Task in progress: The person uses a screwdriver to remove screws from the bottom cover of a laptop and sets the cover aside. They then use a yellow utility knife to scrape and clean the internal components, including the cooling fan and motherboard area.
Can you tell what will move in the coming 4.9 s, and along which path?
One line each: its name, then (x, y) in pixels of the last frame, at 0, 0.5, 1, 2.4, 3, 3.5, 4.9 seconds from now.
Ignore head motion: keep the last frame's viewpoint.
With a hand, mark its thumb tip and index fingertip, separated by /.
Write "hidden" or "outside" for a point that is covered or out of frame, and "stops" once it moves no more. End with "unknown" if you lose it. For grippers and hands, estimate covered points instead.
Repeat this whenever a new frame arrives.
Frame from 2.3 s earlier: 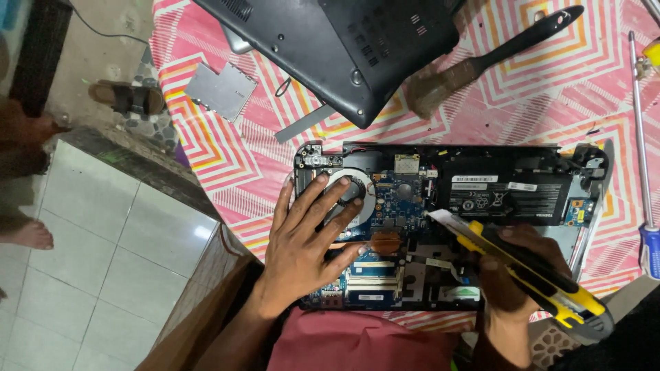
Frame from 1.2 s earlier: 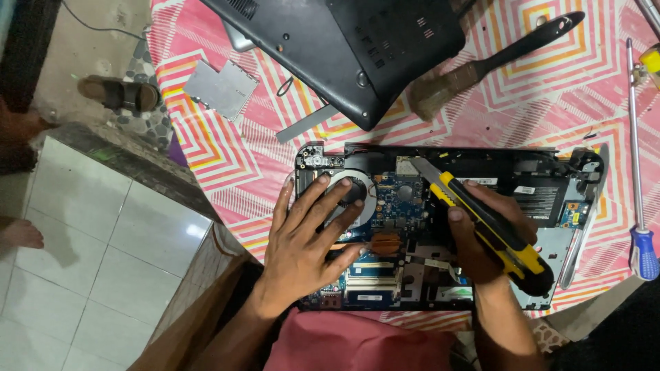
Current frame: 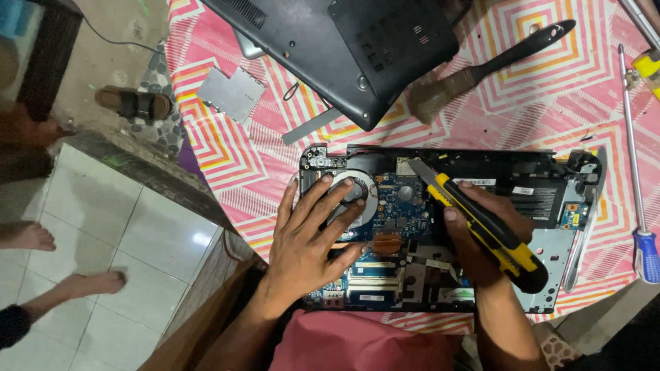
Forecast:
yellow and black utility knife: (481, 224) (485, 224) (485, 226) (496, 226) (495, 228) (496, 231) (510, 229)
right hand: (454, 211)/(467, 189) (460, 208)/(471, 188) (459, 211)/(472, 191) (465, 208)/(482, 189) (464, 210)/(478, 191) (465, 211)/(477, 193) (479, 205)/(498, 187)

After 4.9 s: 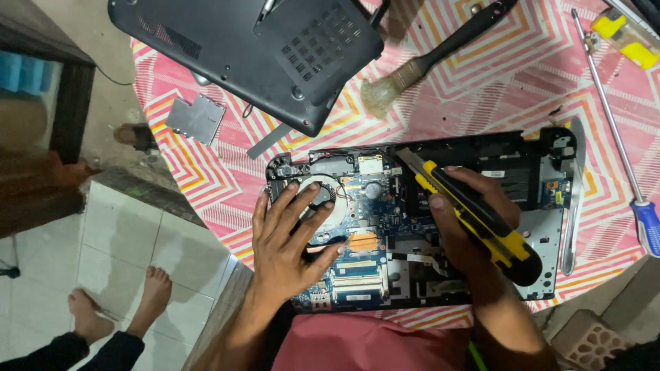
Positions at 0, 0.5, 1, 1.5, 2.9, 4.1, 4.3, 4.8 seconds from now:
yellow and black utility knife: (471, 214) (469, 218) (477, 227) (471, 230) (465, 232) (451, 320) (449, 318) (447, 315)
left hand: (345, 243)/(334, 207) (346, 242)/(335, 208) (346, 243)/(334, 208) (344, 241)/(333, 208) (333, 237)/(328, 212) stops
right hand: (438, 193)/(456, 173) (432, 203)/(443, 180) (431, 202)/(444, 182) (413, 201)/(424, 184) (422, 209)/(429, 181) (412, 296)/(418, 273) (409, 292)/(415, 271) (404, 293)/(413, 268)

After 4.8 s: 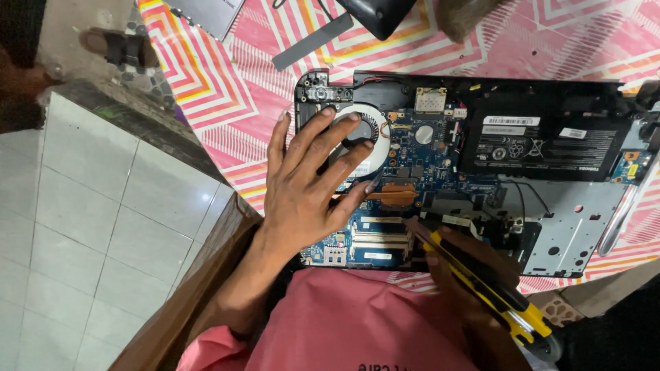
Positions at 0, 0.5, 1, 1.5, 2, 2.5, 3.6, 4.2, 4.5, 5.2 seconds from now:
yellow and black utility knife: (483, 284) (484, 284) (486, 284) (485, 282) (481, 282) (485, 284) (479, 286) (476, 283) (475, 283) (528, 288)
left hand: (371, 178)/(369, 149) (372, 178)/(369, 149) (370, 178)/(368, 150) (372, 178)/(368, 150) (372, 178)/(370, 149) (373, 178)/(370, 149) (376, 180)/(374, 148) (374, 178)/(371, 148) (371, 175)/(370, 149) (406, 228)/(409, 225)
right hand: (434, 256)/(448, 231) (434, 256)/(448, 230) (438, 253)/(455, 233) (435, 253)/(448, 232) (432, 256)/(444, 231) (440, 253)/(451, 234) (423, 257)/(438, 233) (429, 252)/(443, 230) (427, 255)/(439, 232) (491, 267)/(497, 238)

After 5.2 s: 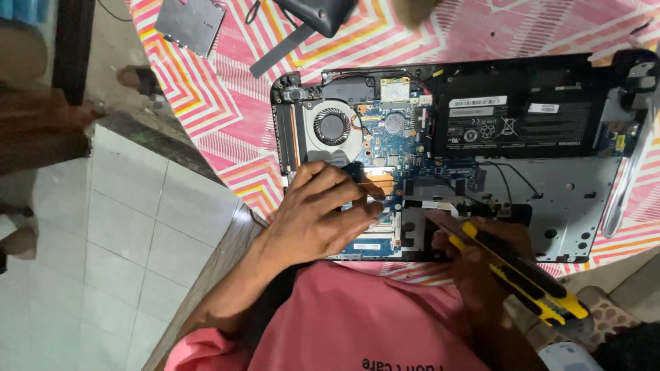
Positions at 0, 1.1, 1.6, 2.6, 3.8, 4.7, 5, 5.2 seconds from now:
yellow and black utility knife: (508, 268) (502, 266) (497, 267) (463, 263) (446, 273) (458, 269) stops
left hand: (375, 212)/(378, 209) (364, 203)/(357, 197) (376, 225)/(360, 216) (316, 184)/(305, 146) stops
right hand: (469, 249)/(477, 221) (464, 253)/(467, 222) (446, 246)/(454, 221) (421, 240)/(429, 216) (400, 252)/(403, 226) (426, 257)/(432, 227) stops

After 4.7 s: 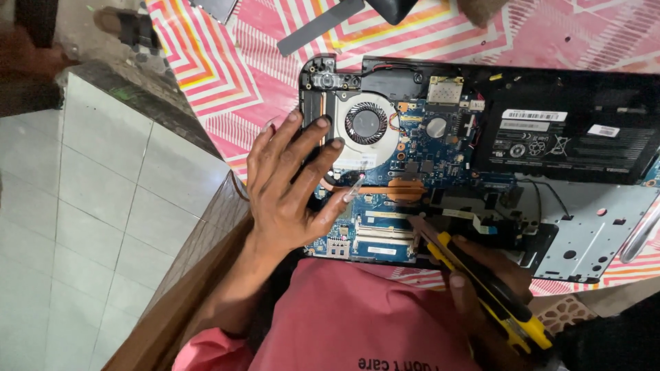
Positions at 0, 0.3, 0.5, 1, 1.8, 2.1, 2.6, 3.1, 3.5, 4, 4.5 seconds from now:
yellow and black utility knife: (485, 288) (478, 285) (477, 285) (463, 283) (512, 288) (513, 295) (516, 296) (507, 292) (510, 293) (510, 293) (490, 287)
left hand: (353, 188)/(340, 146) (353, 186)/(341, 146) (353, 187)/(340, 145) (349, 188)/(341, 145) (415, 230)/(400, 223) (415, 220)/(404, 221) (418, 215)/(402, 211) (392, 221)/(368, 214) (402, 220)/(403, 220) (408, 213)/(394, 208) (313, 194)/(292, 197)
right hand: (453, 273)/(458, 239) (448, 269)/(454, 237) (446, 270)/(453, 235) (430, 274)/(439, 239) (484, 283)/(491, 245) (482, 288)/(489, 249) (489, 292)/(488, 249) (478, 285)/(484, 247) (481, 287)/(485, 246) (478, 287)/(484, 245) (448, 279)/(473, 248)

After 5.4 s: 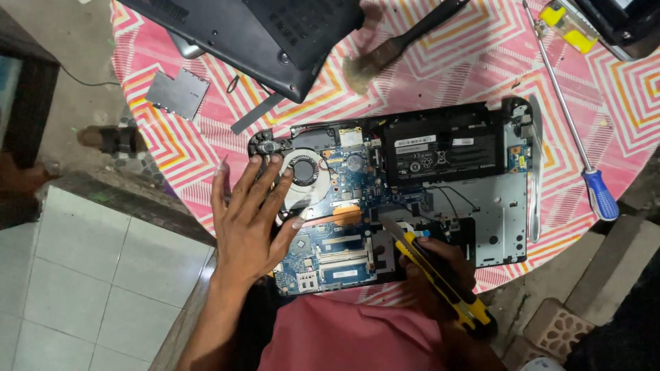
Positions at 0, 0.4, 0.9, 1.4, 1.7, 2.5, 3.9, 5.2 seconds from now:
yellow and black utility knife: (438, 275) (470, 239) (504, 184) (433, 287) (412, 303) (432, 297) (419, 280) (417, 281)
open laptop with exposed motherboard: (395, 198) (398, 175) (408, 152) (400, 148) (398, 153) stops
left hand: (302, 218)/(292, 173) (309, 223)/(292, 179) (320, 225)/(304, 193) (344, 284)/(350, 243) (361, 300)/(371, 255) (367, 294)/(373, 243) (374, 296)/(370, 254) (375, 314)/(361, 262)
right hand: (413, 266)/(422, 243) (442, 232)/(451, 206) (478, 180)/(485, 151) (410, 281)/(409, 262) (405, 294)/(392, 277) (435, 333)/(447, 300) (420, 297)/(419, 273) (422, 302)/(419, 272)

